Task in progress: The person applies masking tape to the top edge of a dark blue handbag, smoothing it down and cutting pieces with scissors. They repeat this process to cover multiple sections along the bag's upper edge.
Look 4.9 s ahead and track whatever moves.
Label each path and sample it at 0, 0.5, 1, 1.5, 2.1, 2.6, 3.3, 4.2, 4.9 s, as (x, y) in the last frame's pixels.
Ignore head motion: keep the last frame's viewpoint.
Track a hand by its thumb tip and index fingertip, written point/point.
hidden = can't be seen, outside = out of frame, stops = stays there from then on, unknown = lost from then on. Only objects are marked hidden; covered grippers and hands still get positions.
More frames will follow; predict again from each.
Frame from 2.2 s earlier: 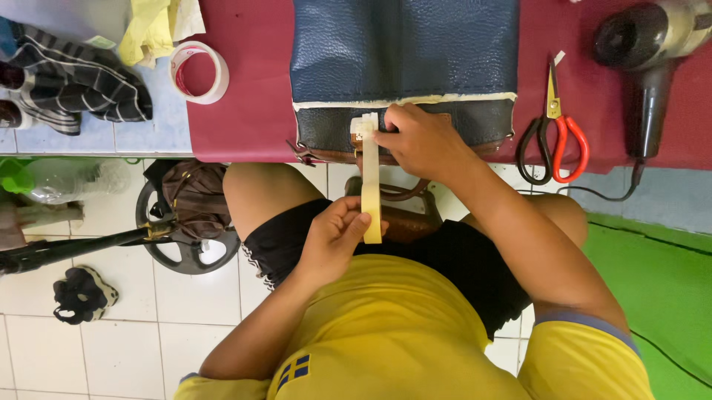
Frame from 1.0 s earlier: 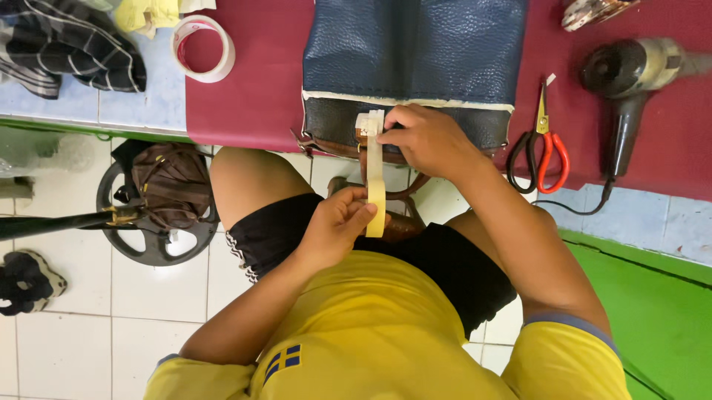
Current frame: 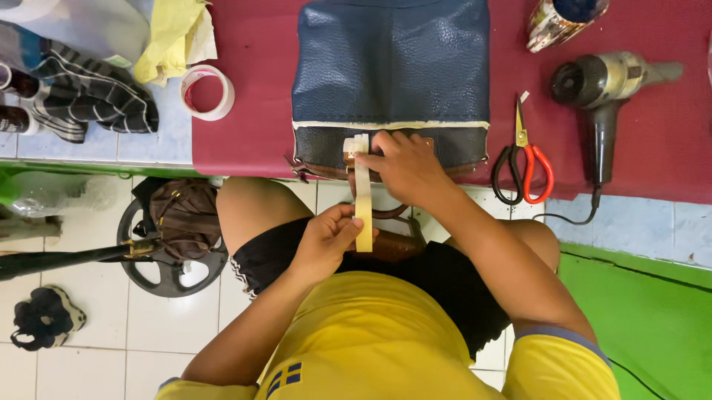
cream masking tape roll: (364, 224) (363, 228) (370, 226) (365, 225) (368, 225) (371, 225) (369, 227) (366, 227) (269, 171)
red and black handled scissors: (522, 150) (521, 147) (521, 148) (530, 174) (443, 203) (433, 188) (423, 181) (426, 180) (449, 209)
left hand: (358, 221)/(365, 212) (356, 225)/(363, 215) (359, 226)/(362, 216) (357, 226)/(360, 215) (359, 230)/(363, 216) (360, 232)/(361, 220) (358, 232)/(362, 220) (355, 232)/(360, 219) (259, 198)/(254, 176)
right hand: (383, 165)/(365, 163) (509, 163)/(519, 155) (510, 169)/(530, 153) (516, 202)/(532, 186) (453, 227)/(445, 204) (443, 198)/(441, 193) (430, 188)/(429, 186) (431, 190)/(430, 182) (486, 227)/(449, 212)

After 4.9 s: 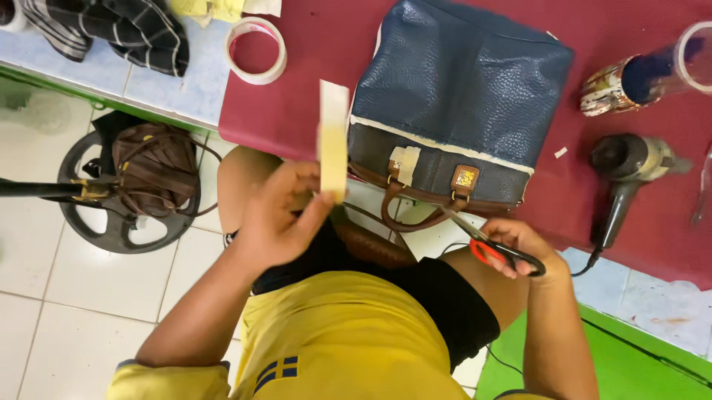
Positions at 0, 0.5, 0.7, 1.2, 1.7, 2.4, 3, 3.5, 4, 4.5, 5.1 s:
cream masking tape roll: (332, 162) (291, 104) stops
red and black handled scissors: (484, 241) (485, 285) (489, 279) (483, 275) (483, 276) (475, 271) (481, 272) (476, 272) (481, 273) (478, 271) (475, 273)
left hand: (330, 194)/(330, 169) (374, 163)/(381, 153) (414, 199)/(418, 180) (428, 206)/(427, 181) (432, 192)/(419, 184) (415, 166)/(419, 155) (416, 172)/(410, 158) (419, 171)/(414, 156) (422, 176)/(417, 160) (423, 177)/(417, 160) (427, 179)/(415, 162)
right hand: (528, 271)/(480, 243) (510, 312)/(475, 270) (513, 311)/(480, 271) (508, 307)/(468, 298) (502, 308)/(470, 280) (494, 301)/(471, 260) (500, 303)/(477, 262) (494, 304)/(478, 261) (501, 306)/(481, 259) (497, 304)/(478, 259) (491, 304)/(481, 266)

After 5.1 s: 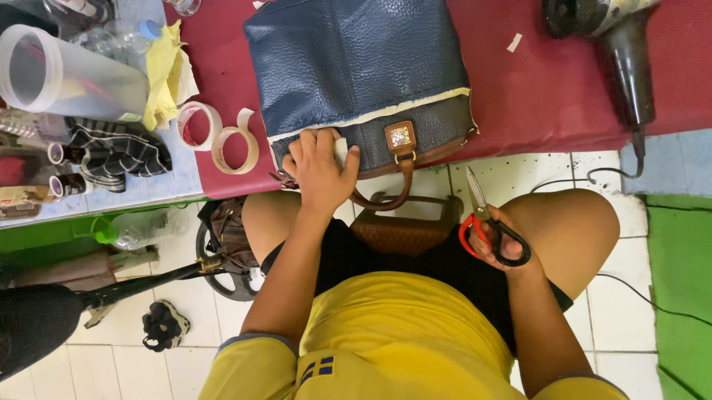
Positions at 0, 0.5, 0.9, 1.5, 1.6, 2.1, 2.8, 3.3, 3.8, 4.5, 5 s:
red and black handled scissors: (485, 220) (483, 217) (483, 217) (482, 217) (483, 217) (482, 216) (483, 216) (484, 214) (493, 221) (534, 93) (490, 110)
left hand: (357, 154)/(336, 145) (334, 165)/(344, 159) (330, 175)/(345, 164) (341, 171)/(344, 168) (342, 172)/(345, 169) (345, 166)/(345, 167) (345, 171)/(345, 163) (348, 165)/(342, 155) (356, 201)/(340, 168) (333, 201)/(317, 168) (226, 179)/(227, 176)
right hand: (517, 248)/(490, 210) (518, 245)/(483, 204) (516, 247)/(481, 206) (517, 250)/(482, 206) (515, 248)/(484, 206) (517, 247)/(477, 205) (517, 247)/(482, 205) (517, 238)/(488, 200) (528, 248)/(483, 239) (521, 113)/(556, 100) (404, 158)/(408, 159)

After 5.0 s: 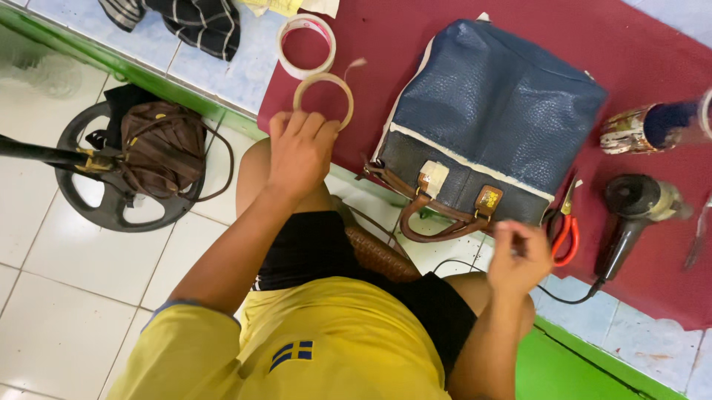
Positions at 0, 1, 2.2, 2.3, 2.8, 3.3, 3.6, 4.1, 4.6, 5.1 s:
cream masking tape roll: (324, 103) (409, 245) (413, 230) (413, 227) (418, 224) (418, 225) (417, 224) (415, 227) stops
left hand: (336, 131)/(336, 127) (402, 274)/(405, 267) (415, 250)/(417, 240) (417, 245)/(417, 236) (422, 240)/(423, 231) (423, 242)/(425, 229) (422, 242)/(426, 227) (421, 244)/(425, 228) stops
right hand: (501, 222)/(504, 224) (450, 216)/(453, 220) (443, 168)/(441, 172) (444, 167)/(445, 171) (443, 166)/(445, 166) (439, 166)/(441, 165) (439, 165)/(439, 164) (438, 164)/(446, 159) (433, 165)/(432, 158) (432, 166)/(431, 163)

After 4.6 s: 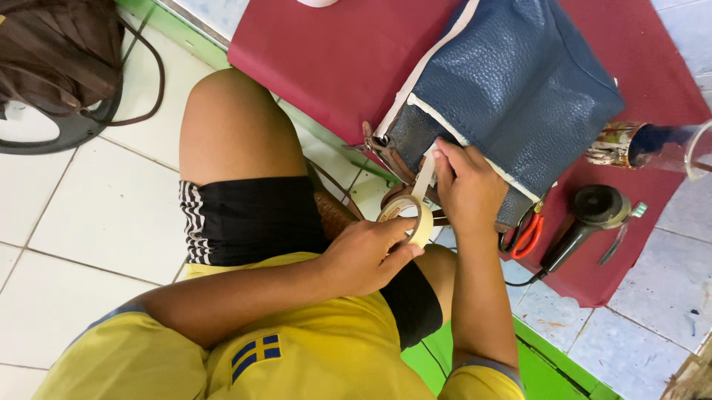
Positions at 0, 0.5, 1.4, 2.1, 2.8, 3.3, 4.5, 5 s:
right hand: (437, 152)/(437, 143) (436, 153)/(435, 149) (437, 160)/(441, 150) (436, 162)/(440, 152) (435, 160)/(439, 148) (429, 164)/(436, 150) stops

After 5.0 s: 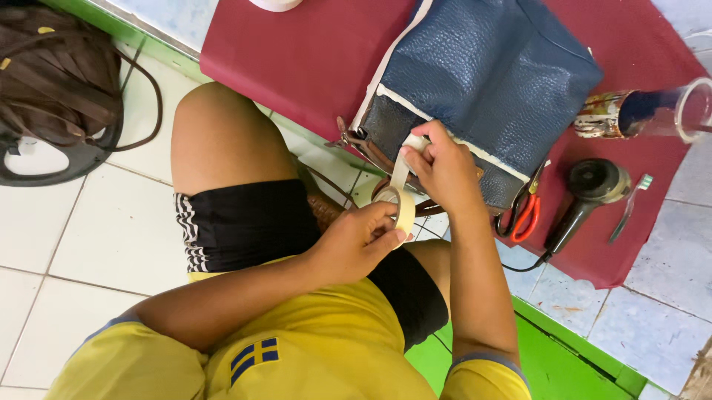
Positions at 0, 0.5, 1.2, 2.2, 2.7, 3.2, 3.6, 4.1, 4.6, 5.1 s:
red and black handled scissors: (527, 204) (527, 204) (526, 210) (469, 234) (482, 213) (474, 203) (470, 199) (466, 196) stops
right hand: (407, 154)/(414, 138) (408, 159)/(412, 139) (502, 238)/(526, 230) (476, 250)/(469, 246) (495, 231)/(481, 229) (484, 217)/(474, 219) (484, 213)/(465, 219) (477, 208)/(470, 216) (474, 205)/(472, 211) (467, 208)/(474, 216)

